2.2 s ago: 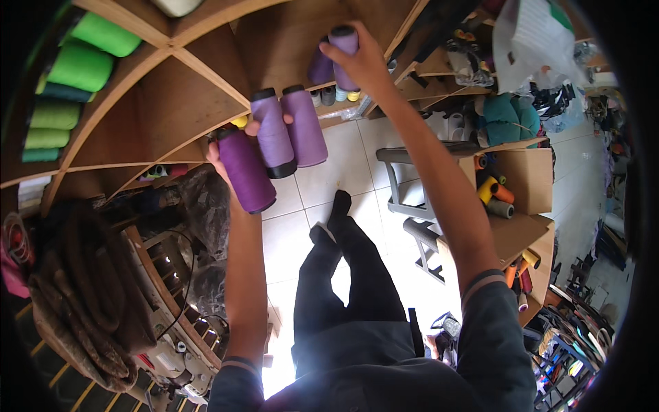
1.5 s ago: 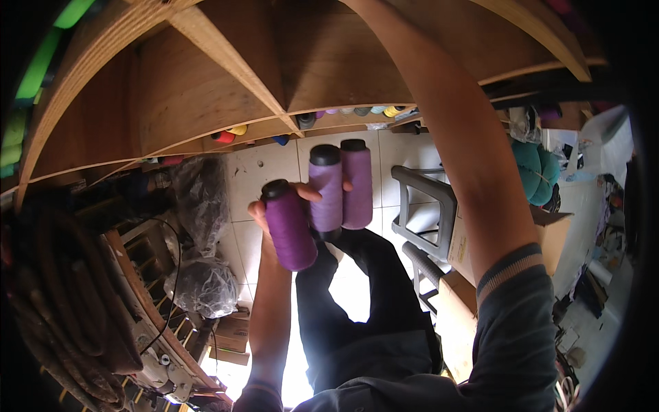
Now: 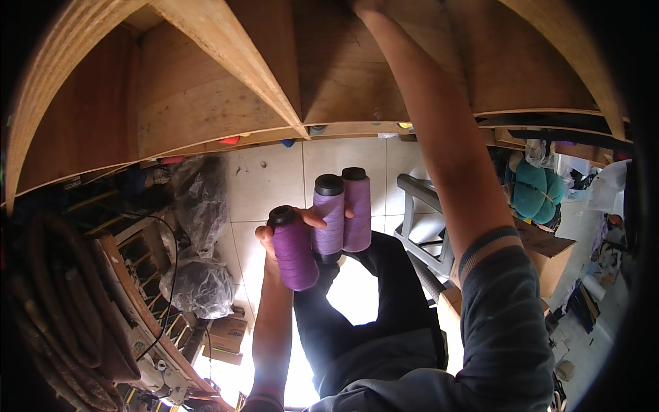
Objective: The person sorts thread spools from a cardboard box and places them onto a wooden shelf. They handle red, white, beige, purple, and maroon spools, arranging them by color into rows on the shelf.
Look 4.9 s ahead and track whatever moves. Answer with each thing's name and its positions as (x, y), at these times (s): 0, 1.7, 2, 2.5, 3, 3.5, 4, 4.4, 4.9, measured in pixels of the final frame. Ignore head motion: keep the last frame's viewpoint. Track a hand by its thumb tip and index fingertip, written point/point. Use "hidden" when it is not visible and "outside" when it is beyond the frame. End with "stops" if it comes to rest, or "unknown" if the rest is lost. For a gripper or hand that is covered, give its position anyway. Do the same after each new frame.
mauve thread spool: (356, 210) outside outside hidden hidden hidden outside stops
lavender thread spool: (328, 217) (377, 106) (370, 47) outside (435, 14) (419, 1) outside stops
violet thread spool: (293, 249) (370, 173) (400, 119) (437, 36) (440, 18) (442, 7) (455, 5) stops
left hand: (247, 232)/(317, 229) (345, 73)/(371, 61) (351, 40)/(366, 40) outside (399, 11)/outside outside outside (369, 8)/outside (351, 158)/(363, 135)
right hand: outside outside outside (394, 38)/(393, 24) outside outside (381, 8)/outside (379, 20)/(379, 6) (399, 159)/(398, 136)

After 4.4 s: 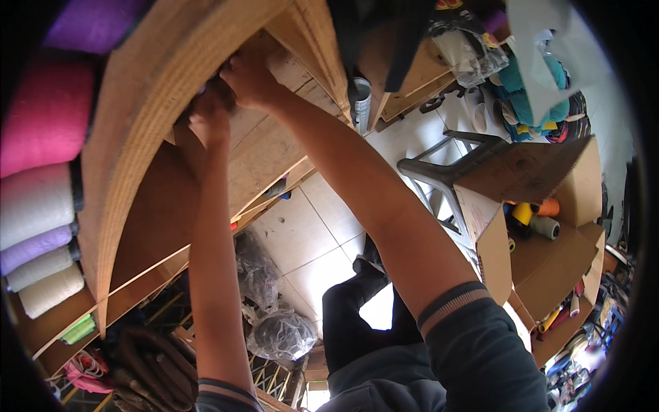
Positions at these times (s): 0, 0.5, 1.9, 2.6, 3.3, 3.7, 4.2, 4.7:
maroon thread spool: hidden hidden hidden (529, 309) (536, 317) (543, 315) (538, 321) (546, 344)
maroon thread spool: hidden hidden hidden hidden (535, 310) (541, 310) (540, 321) (547, 345)
maroon thread spool: hidden hidden hidden hidden hidden (545, 319) (540, 310) (557, 335)
left hand: (217, 94)/(210, 89) (278, 218)/(273, 198) (537, 333)/(533, 329) (530, 320)/(528, 305) (551, 303)/(543, 303) (560, 301)/(553, 300) (554, 308)/(547, 303) (562, 332)/(551, 331)
right hand: (232, 92)/(225, 80) (320, 192)/(304, 176) (527, 321)/(534, 313) (522, 323)/(530, 309) (536, 322)/(535, 306) (530, 321)/(539, 300) (525, 312)/(535, 305) (560, 319)/(554, 313)

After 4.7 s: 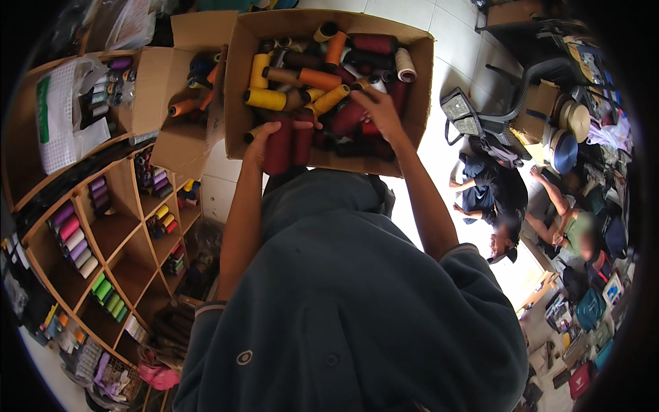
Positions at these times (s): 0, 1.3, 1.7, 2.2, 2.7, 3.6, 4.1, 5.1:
maroon thread spool: (277, 146) (255, 149) (255, 142) (252, 142) (232, 153) (199, 199) (219, 174) (243, 149)
maroon thread spool: (302, 142) (279, 137) (278, 130) (273, 128) (254, 134) (213, 183) (240, 160) (267, 136)
maroon thread spool: (347, 115) (293, 122) (295, 118) (287, 114) (263, 118) (208, 182) (248, 153) (288, 122)
lilac thread spool: hidden (381, 71) (381, 69) (372, 90) (315, 93) (298, 111) (318, 125) (318, 125)
left hand: (274, 122)/(309, 124) (231, 132)/(271, 118) (230, 123)/(269, 109) (227, 125)/(263, 108) (203, 142)/(236, 121) (178, 187)/(199, 171) (195, 157)/(225, 145) (217, 131)/(255, 118)
right hand: (353, 96)/(354, 98) (380, 76)/(386, 64) (386, 63)/(400, 61) (378, 56)/(361, 67) (343, 46)/(297, 60) (305, 116)/(303, 93) (372, 97)/(373, 90) (390, 94)/(394, 85)

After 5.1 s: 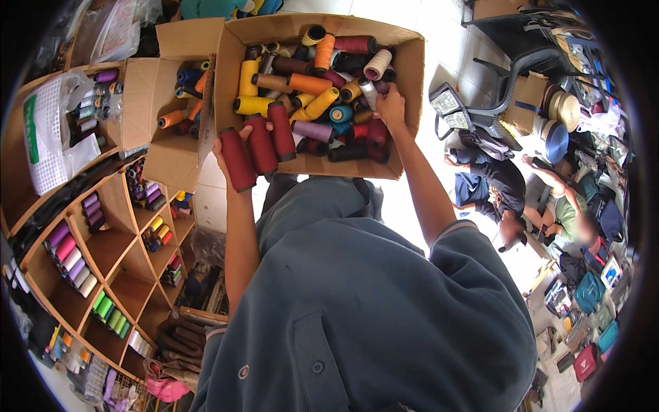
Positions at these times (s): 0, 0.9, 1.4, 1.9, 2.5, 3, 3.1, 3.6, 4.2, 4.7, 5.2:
maroon thread spool: (237, 160) (233, 166) (233, 171) (214, 203) (191, 252) (192, 276) (193, 279) (176, 279) (123, 240) (122, 232) (120, 228)
maroon thread spool: (261, 145) (256, 149) (253, 154) (227, 185) (193, 237) (189, 263) (189, 266) (169, 267) (120, 230) (118, 221) (115, 219)
maroon thread spool: (281, 131) (274, 134) (270, 138) (236, 168) (193, 224) (185, 252) (183, 254) (162, 256) (117, 221) (114, 212) (111, 213)
lilac thread spool: (313, 131) (313, 131) (313, 131) (302, 125) (241, 133) (167, 228) (165, 232) (149, 235) (108, 205) (98, 200) (94, 196)
lilac thread spool: (382, 88) (379, 91) (347, 112) (314, 130) (274, 155) (184, 247) (181, 249) (159, 253) (109, 220) (104, 202) (101, 180)
left hand: (209, 143)/(247, 128) (205, 151)/(241, 133) (205, 157)/(238, 140) (190, 194)/(216, 170) (175, 248)/(181, 232) (179, 276)/(178, 263) (182, 279)/(179, 268) (168, 282)/(161, 269) (112, 246)/(114, 225) (113, 241)/(109, 220) (111, 238)/(106, 220)
right hand: (380, 95)/(384, 85) (383, 93)/(394, 85) (347, 76)/(342, 86) (310, 129)/(303, 109) (250, 122)/(244, 111) (169, 217)/(167, 207) (166, 221)/(166, 212) (143, 222)/(149, 221) (109, 204)/(109, 194) (92, 194)/(92, 184) (84, 182)/(80, 173)

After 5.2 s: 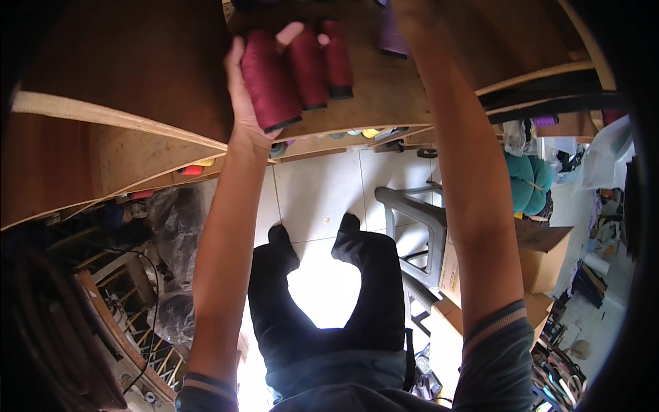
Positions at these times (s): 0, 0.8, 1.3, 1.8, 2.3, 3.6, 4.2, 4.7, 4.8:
maroon thread spool: (270, 80) (284, 90) (275, 97) (269, 107) (261, 114) (287, 55) (276, 79) (287, 36) (298, 9)
maroon thread spool: (307, 67) (319, 77) (310, 79) (301, 88) (299, 94) hidden (228, 38) (249, 28) (252, 27)
maroon thread spool: (336, 60) (345, 68) (337, 69) (331, 76) (330, 81) (312, 33) hidden hidden hidden
lilac thread spool: (397, 9) outside outside stops
lilac thread spool: (393, 31) (393, 33) (402, 7) outside outside outside stops
left hand: (228, 38)/(299, 24) (244, 50)/(314, 40) (233, 56)/(302, 42) (228, 66)/(299, 53) (217, 74)/(292, 56) (276, 9)/(298, 9) (274, 41)/(276, 32) (304, 1)/(293, 14) outside/(313, 2)
right hand: outside outside (387, 21)/(409, 22) (377, 4)/(401, 7) (382, 8)/(402, 11) (304, 48)/(292, 34) (256, 12)/outside (306, 35)/(296, 23) (315, 51)/(306, 32)

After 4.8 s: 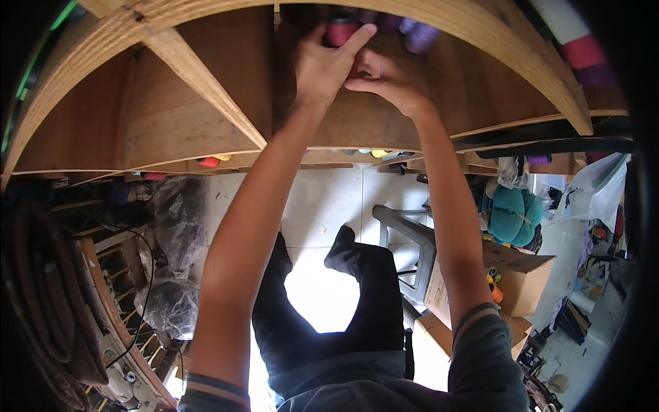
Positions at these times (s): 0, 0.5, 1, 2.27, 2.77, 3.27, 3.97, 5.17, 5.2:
maroon thread spool: (342, 37) (344, 19) hidden hidden hidden hidden hidden hidden hidden
left hand: (371, 32)/(355, 33) (334, 51)/(311, 15) (340, 33)/(313, 10) (329, 102)/(327, 88) (424, 258)/(405, 259) (457, 370)/(451, 367) (456, 378)/(453, 373) (455, 387)/(460, 374) (460, 386)/(462, 373)
right hand: (349, 76)/(343, 57) (331, 40)/(351, 25) (342, 47)/(362, 19) (337, 102)/(345, 79) (463, 291)/(458, 292) (448, 373)/(450, 370) (436, 390)/(440, 385) (454, 379)/(447, 375) (454, 378)/(447, 374)

